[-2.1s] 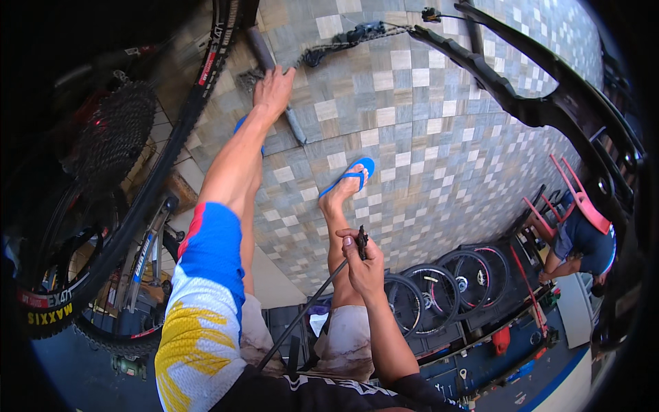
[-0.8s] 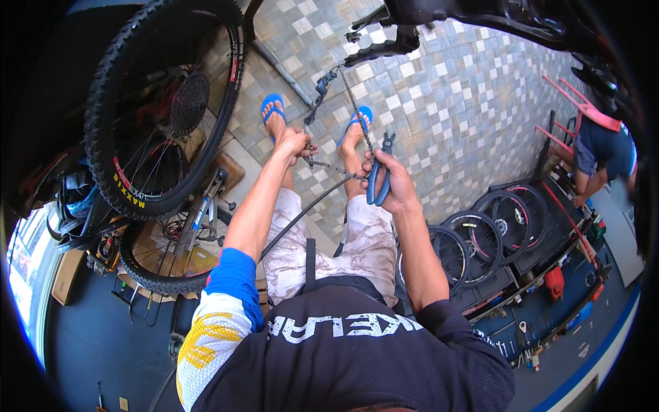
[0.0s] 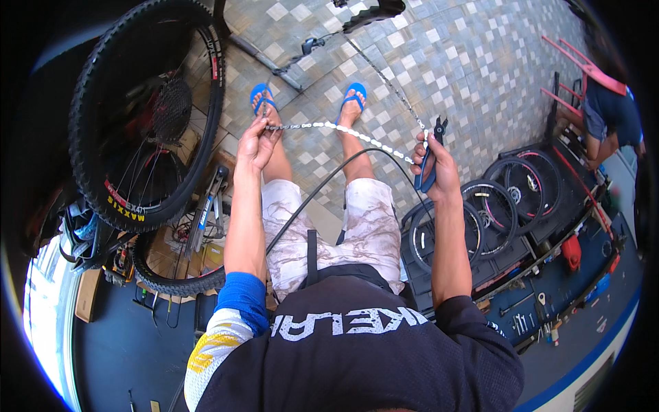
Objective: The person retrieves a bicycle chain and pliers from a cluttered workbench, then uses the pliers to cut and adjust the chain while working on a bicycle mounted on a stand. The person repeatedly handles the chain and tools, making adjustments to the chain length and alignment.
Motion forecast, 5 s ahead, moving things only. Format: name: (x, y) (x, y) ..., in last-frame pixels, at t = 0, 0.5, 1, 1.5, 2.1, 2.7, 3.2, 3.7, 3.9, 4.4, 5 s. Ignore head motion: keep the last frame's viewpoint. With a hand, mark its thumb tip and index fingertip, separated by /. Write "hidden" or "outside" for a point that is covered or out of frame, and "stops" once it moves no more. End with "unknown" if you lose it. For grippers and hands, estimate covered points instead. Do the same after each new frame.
silver bicycle chain: (350, 132) (342, 143) (327, 136) (329, 144) (328, 138) (347, 177) (340, 169) (325, 146) (320, 127) (362, 13) outside
blue-handled chain pliers: (430, 154) (427, 157) (419, 156) (414, 154) (382, 137) (346, 111) (347, 129) (363, 138) (355, 165) (458, 55) (431, 7)
left hand: (264, 118)/(269, 109) (251, 133)/(254, 118) (256, 143)/(259, 128) (283, 162)/(286, 147) (316, 186)/(320, 175) (336, 222)/(347, 210) (320, 188)/(325, 176) (313, 144)/(304, 135) (324, 101)/(306, 75) (300, 16)/(298, 13) outside
right hand: (433, 135)/(419, 137) (427, 137)/(415, 139) (418, 137)/(406, 138) (409, 138)/(401, 140) (365, 120)/(368, 131) (332, 108)/(345, 107) (343, 98)/(342, 105) (342, 147)/(343, 144) (333, 168)/(339, 158) (423, 43)/(427, 44) outside

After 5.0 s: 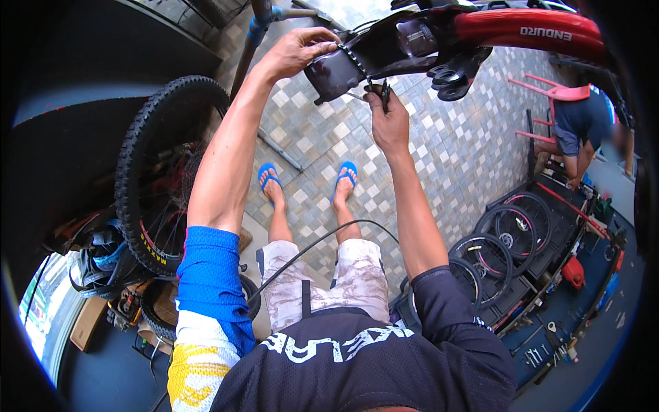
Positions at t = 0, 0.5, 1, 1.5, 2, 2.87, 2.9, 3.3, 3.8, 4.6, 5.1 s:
silver bicycle chain: (355, 62) (356, 64) (356, 64) (356, 64) (356, 64) (345, 97) (345, 97) (311, 118) (284, 154) (295, 248) (348, 300)
blue-handled chain pliers: (385, 97) (407, 129) (386, 209) (382, 215) (380, 209) (380, 148) (378, 145) (364, 157) (346, 202) (344, 330) (405, 361)
black rear derailleur: (284, 141) (284, 141) (284, 141) (284, 141) (284, 141) (284, 141) (284, 141) (284, 141) (284, 141) (284, 141) (298, 183)
left hand: (335, 46)/(338, 44) (282, 137)/(285, 133) (286, 207)/(286, 206) (286, 201)/(279, 205) (355, 131)/(336, 106) (348, 80)/(357, 83) (344, 76)/(355, 80) (274, 74)/(294, 73) (246, 101)/(252, 83) (296, 177)/(285, 173) (285, 171)/(290, 176)
right hand: (370, 93)/(369, 88) (396, 127)/(393, 121) (380, 210)/(381, 209) (374, 216)/(377, 216) (371, 207)/(376, 217) (358, 151)/(378, 124) (354, 145)/(375, 117) (345, 160)/(347, 150) (324, 210)/(327, 198) (336, 326)/(324, 321) (378, 375)/(379, 365)

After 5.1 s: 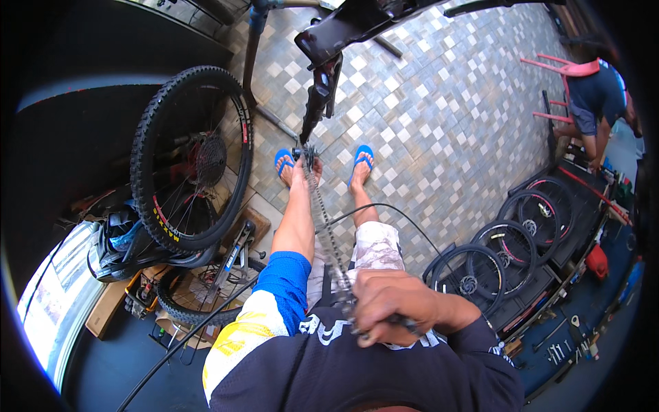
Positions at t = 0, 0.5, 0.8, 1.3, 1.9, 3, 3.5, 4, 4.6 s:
silver bicycle chain: (329, 237) (394, 207) (409, 145) (367, 147) (377, 143) (369, 172) (319, 120) (292, 159) (293, 168)
blue-handled chain pliers: (402, 323) (505, 277) (502, 203) (455, 174) (463, 170) (440, 201) (330, 103) (369, 163) (340, 185)
black rear derailleur: (307, 157) (285, 165) (256, 178) (215, 200) (215, 204) (313, 157) (319, 137) (334, 95) (334, 95)
left hand: (298, 152)/(304, 157) (260, 157)/(278, 156) (255, 168)/(256, 172) (228, 189)/(230, 193) (227, 194)/(228, 196) (311, 162)/(305, 159) (332, 141)/(335, 139) (262, 148)/(280, 155) (265, 160)/(283, 168)
right hand: (369, 340)/(370, 327) (534, 280)/(527, 270) (521, 175)/(509, 175) (466, 142)/(455, 144) (472, 137)/(463, 138) (392, 195)/(376, 171) (296, 97)/(300, 96) (356, 163)/(351, 148) (344, 195)/(351, 192)

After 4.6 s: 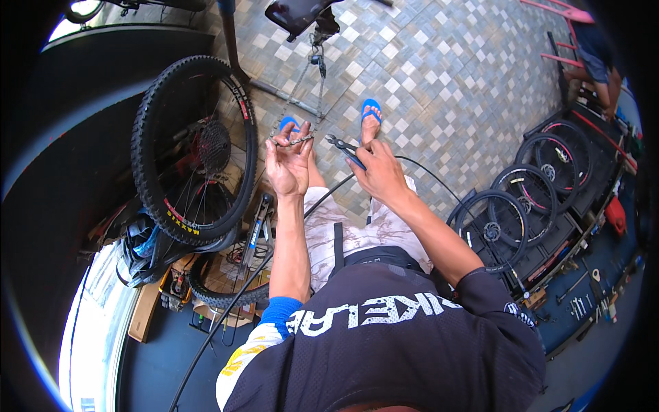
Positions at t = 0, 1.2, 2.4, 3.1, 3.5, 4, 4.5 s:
silver bicycle chain: (297, 141) (302, 126) (317, 126) (311, 116) (322, 117) (335, 108) (329, 105)
blue-handled chain pliers: (347, 151) (328, 137) (337, 151) (370, 154) (344, 144) (353, 144) (381, 158)
left hand: (266, 141)/(285, 145) (267, 135)/(287, 139) (267, 119)/(280, 129) (312, 124)/(315, 138) (324, 127)/(328, 136) (340, 117)/(349, 126) (332, 110)/(342, 117)
right hand: (353, 161)/(360, 157) (326, 147)/(329, 139) (343, 163)/(342, 144) (362, 159)/(368, 154) (331, 149)/(340, 144) (356, 145)/(359, 134) (369, 158)/(364, 149)

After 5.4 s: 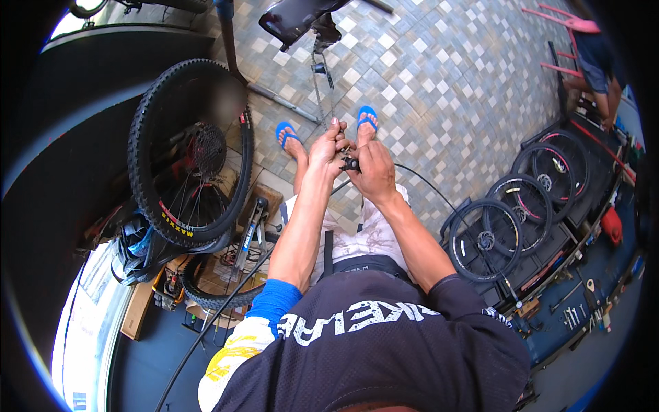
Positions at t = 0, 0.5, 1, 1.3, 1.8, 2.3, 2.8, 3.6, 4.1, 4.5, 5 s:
silver bicycle chain: (327, 111) (322, 119) (319, 120) (325, 103) (311, 99) (268, 106) (280, 189) (240, 166) (251, 147) (314, 170) (269, 142)
blue-handled chain pliers: (352, 164) (403, 144) (395, 112) (385, 104) (355, 110) (336, 115) (305, 139) (177, 343) outside (426, 315) (283, 151)
left hand: (332, 117)/(342, 125) (326, 137)/(331, 149) (324, 134)/(328, 145) (330, 120)/(332, 128) (315, 111)/(317, 117) (263, 135)/(272, 148) (293, 290)/(277, 273) (246, 122)/(245, 108) (208, 130)/(206, 132) (225, 125)/(228, 122) (239, 170)/(241, 159)
right hand: (349, 162)/(356, 153) (404, 131)/(402, 137) (386, 108)/(390, 111) (373, 99)/(382, 101) (343, 104)/(349, 103) (318, 103)/(314, 110) (246, 94)/(264, 110) (169, 343)/(198, 339) outside (351, 309)/(372, 294) (266, 158)/(273, 143)

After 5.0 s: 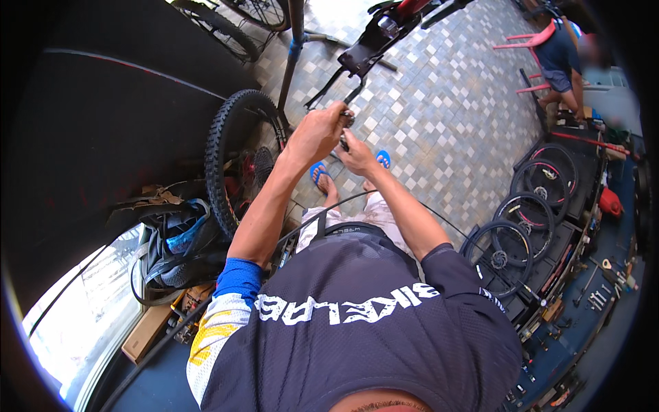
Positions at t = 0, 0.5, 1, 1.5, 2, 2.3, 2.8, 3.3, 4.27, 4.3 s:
silver bicycle chain: (347, 122) (373, 123) (370, 156) (387, 160) (407, 148) (400, 131) (438, 142) (437, 149) (443, 134) (445, 135)
blue-handled chain pliers: (345, 142) (388, 147) (395, 180) (427, 168) (439, 148) (436, 119) (483, 128) (474, 147) (465, 135) (467, 134)
black rear derailleur: (301, 111) (301, 111) (362, 133) (346, 135) (319, 157) (332, 175) (339, 175) (345, 170) (356, 181) (357, 182)
left hand: (345, 116)/(343, 113) (327, 90)/(330, 86) (370, 143)/(354, 131) (325, 135)/(328, 139) (298, 155)/(305, 160) (306, 169)/(316, 177) (312, 171)/(324, 179) (317, 167)/(330, 173) (330, 171)/(342, 181) (333, 172)/(344, 182)
right hand: (334, 145)/(337, 138) (373, 144)/(371, 148) (383, 180)/(384, 179) (414, 166)/(412, 164) (433, 141)/(433, 143) (430, 108)/(429, 109) (477, 115)/(474, 115) (475, 129)/(471, 130) (465, 117)/(465, 120) (468, 116)/(467, 119)

